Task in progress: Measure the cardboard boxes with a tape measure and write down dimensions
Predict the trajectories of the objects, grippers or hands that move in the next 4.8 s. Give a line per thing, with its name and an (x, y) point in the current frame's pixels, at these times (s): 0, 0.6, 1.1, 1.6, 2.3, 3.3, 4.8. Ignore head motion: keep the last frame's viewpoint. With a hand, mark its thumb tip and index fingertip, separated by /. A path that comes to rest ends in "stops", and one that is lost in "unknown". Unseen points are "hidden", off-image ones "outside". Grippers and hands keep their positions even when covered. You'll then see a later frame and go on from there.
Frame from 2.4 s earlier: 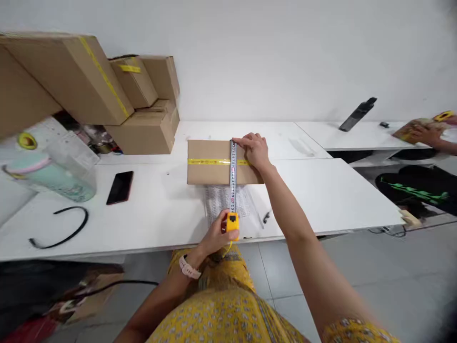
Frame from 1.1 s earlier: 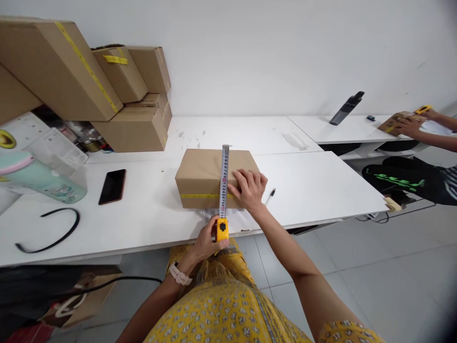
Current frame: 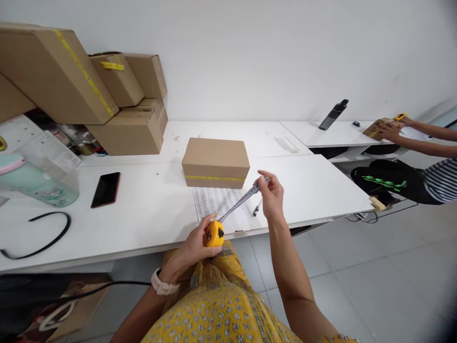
yellow tape measure: (214, 234) (198, 159) (207, 153) stops
black and white pen: (257, 209) (257, 209) (266, 195) (255, 199) (231, 202) (233, 197) (231, 197)
left hand: (220, 247)/(216, 215) (207, 169)/(193, 149) (220, 176)/(220, 164) (233, 241)/(237, 222) (233, 235)/(236, 226) stops
right hand: (258, 177)/(256, 172) (257, 196)/(259, 191) (264, 199)/(266, 191) (261, 201)/(263, 201) (258, 203)/(247, 211) (234, 208)/(240, 213) (235, 209)/(240, 212)

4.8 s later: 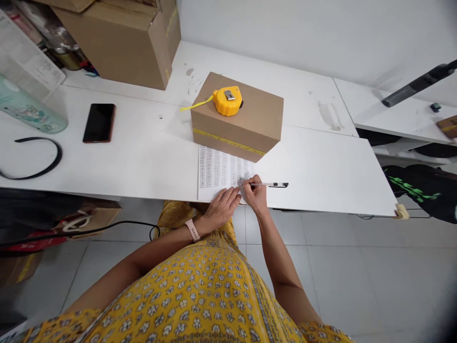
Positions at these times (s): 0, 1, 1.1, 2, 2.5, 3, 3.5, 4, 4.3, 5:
yellow tape measure: (228, 100) (228, 100) (228, 100) (228, 100) (228, 100) (228, 100) (228, 100) (228, 100) (228, 100) (246, 150)
black and white pen: (266, 185) (267, 185) (268, 185) (267, 184) (268, 185) (269, 184) (270, 185) (286, 190) (279, 192) (279, 192)
left hand: (234, 205)/(240, 195) (234, 205)/(240, 195) (234, 205)/(240, 195) (234, 205)/(240, 195) (234, 205)/(240, 195) (233, 206)/(240, 195) (234, 206)/(240, 195) (232, 206)/(240, 196) (237, 192)/(241, 182) (254, 140)/(252, 133)
right hand: (244, 181)/(249, 186) (246, 181)/(250, 186) (246, 181)/(250, 186) (246, 181)/(250, 186) (247, 181)/(251, 187) (248, 181)/(252, 186) (249, 180)/(252, 186) (283, 176)/(280, 171) (291, 181)/(289, 167) (294, 174)/(289, 167)

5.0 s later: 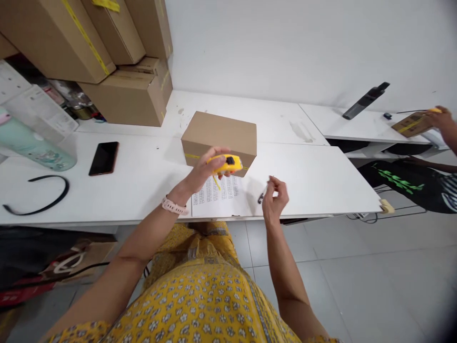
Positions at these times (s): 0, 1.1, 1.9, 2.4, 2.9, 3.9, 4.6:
yellow tape measure: (227, 164) (174, 115) (172, 119) (173, 119) (173, 119) (214, 163) (207, 165)
left hand: (229, 155)/(231, 151) (182, 104)/(181, 111) (179, 109)/(179, 113) (181, 109)/(180, 114) (182, 108)/(180, 113) (219, 145)/(223, 156) (210, 155)/(214, 157)
right hand: (274, 180)/(270, 175) (253, 134)/(257, 140) (249, 135)/(251, 142) (249, 135)/(251, 142) (250, 135)/(251, 144) (226, 118)/(229, 124) (248, 98)/(242, 104)

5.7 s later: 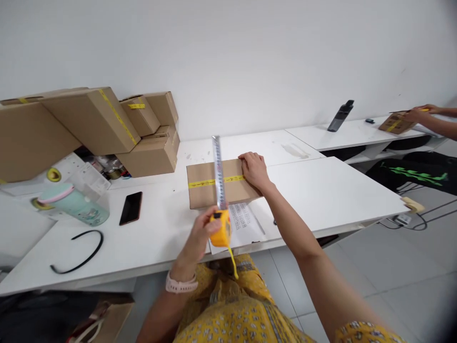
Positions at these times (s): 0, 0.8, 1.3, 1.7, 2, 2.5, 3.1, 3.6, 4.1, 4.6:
yellow tape measure: (221, 228) (246, 240) (246, 240) (244, 242) (186, 229) (195, 215) (238, 263) (233, 230) (214, 167) (210, 171)
black and white pen: (275, 222) (275, 222) (275, 222) (275, 222) (275, 222) (275, 222) (275, 222) (275, 222) (284, 210) (287, 217)
left hand: (221, 220)/(225, 210) (251, 231)/(250, 228) (252, 232)/(250, 231) (248, 237)/(247, 229) (193, 225)/(187, 212) (198, 211)/(195, 206) (244, 278)/(247, 255) (240, 237)/(229, 209) (220, 173)/(217, 160) (261, 248)/(257, 230)
right hand: (246, 161)/(238, 160) (244, 162)/(231, 158) (244, 162)/(231, 158) (245, 162)/(235, 153) (248, 167)/(256, 153) (249, 177)/(255, 167) (283, 191)/(279, 186) (271, 214)/(270, 214) (280, 207)/(279, 204) (278, 206)/(276, 212)

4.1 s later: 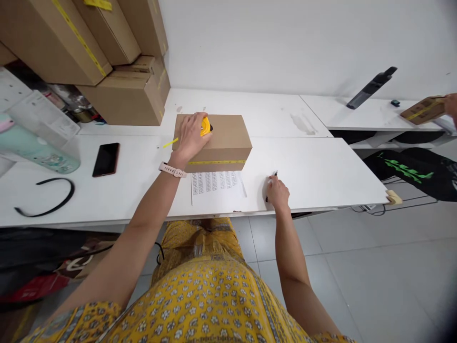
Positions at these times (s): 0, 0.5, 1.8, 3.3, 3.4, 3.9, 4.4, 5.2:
black and white pen: (271, 185) (272, 191) (255, 181) stops
left hand: (209, 134)/(208, 116) (240, 216)/(240, 200) (237, 206)/(243, 196) stops
right hand: (268, 181)/(268, 178) (268, 181)/(263, 186) (237, 180)/(243, 186) (239, 181)/(245, 186) stops

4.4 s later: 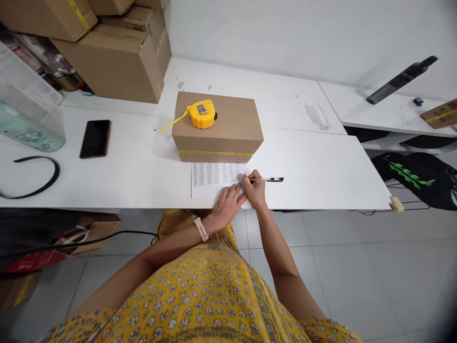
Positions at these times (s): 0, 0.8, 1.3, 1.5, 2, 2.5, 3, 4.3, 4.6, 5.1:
yellow tape measure: (202, 113) (202, 113) (202, 113) (202, 113) (202, 113) (202, 113) (204, 114) (145, 109) (156, 108) (158, 109)
black and white pen: (264, 179) (264, 179) (265, 179) (266, 179) (265, 179) (267, 186) (255, 183) stops
left hand: (238, 202)/(244, 192) (237, 203)/(245, 191) (237, 203)/(245, 191) (238, 203)/(245, 191) (237, 203)/(245, 191) (239, 207)/(245, 192) (213, 129)/(205, 99) (147, 95)/(152, 106) (158, 93)/(162, 105) (159, 102)/(165, 103)
right hand: (244, 176)/(250, 182) (246, 176)/(251, 182) (246, 176)/(251, 182) (246, 175)/(251, 182) (246, 175)/(252, 182) (274, 181)/(266, 169) (273, 177)/(267, 169) (255, 116)/(261, 121) (252, 116)/(254, 127) (258, 107)/(261, 120)

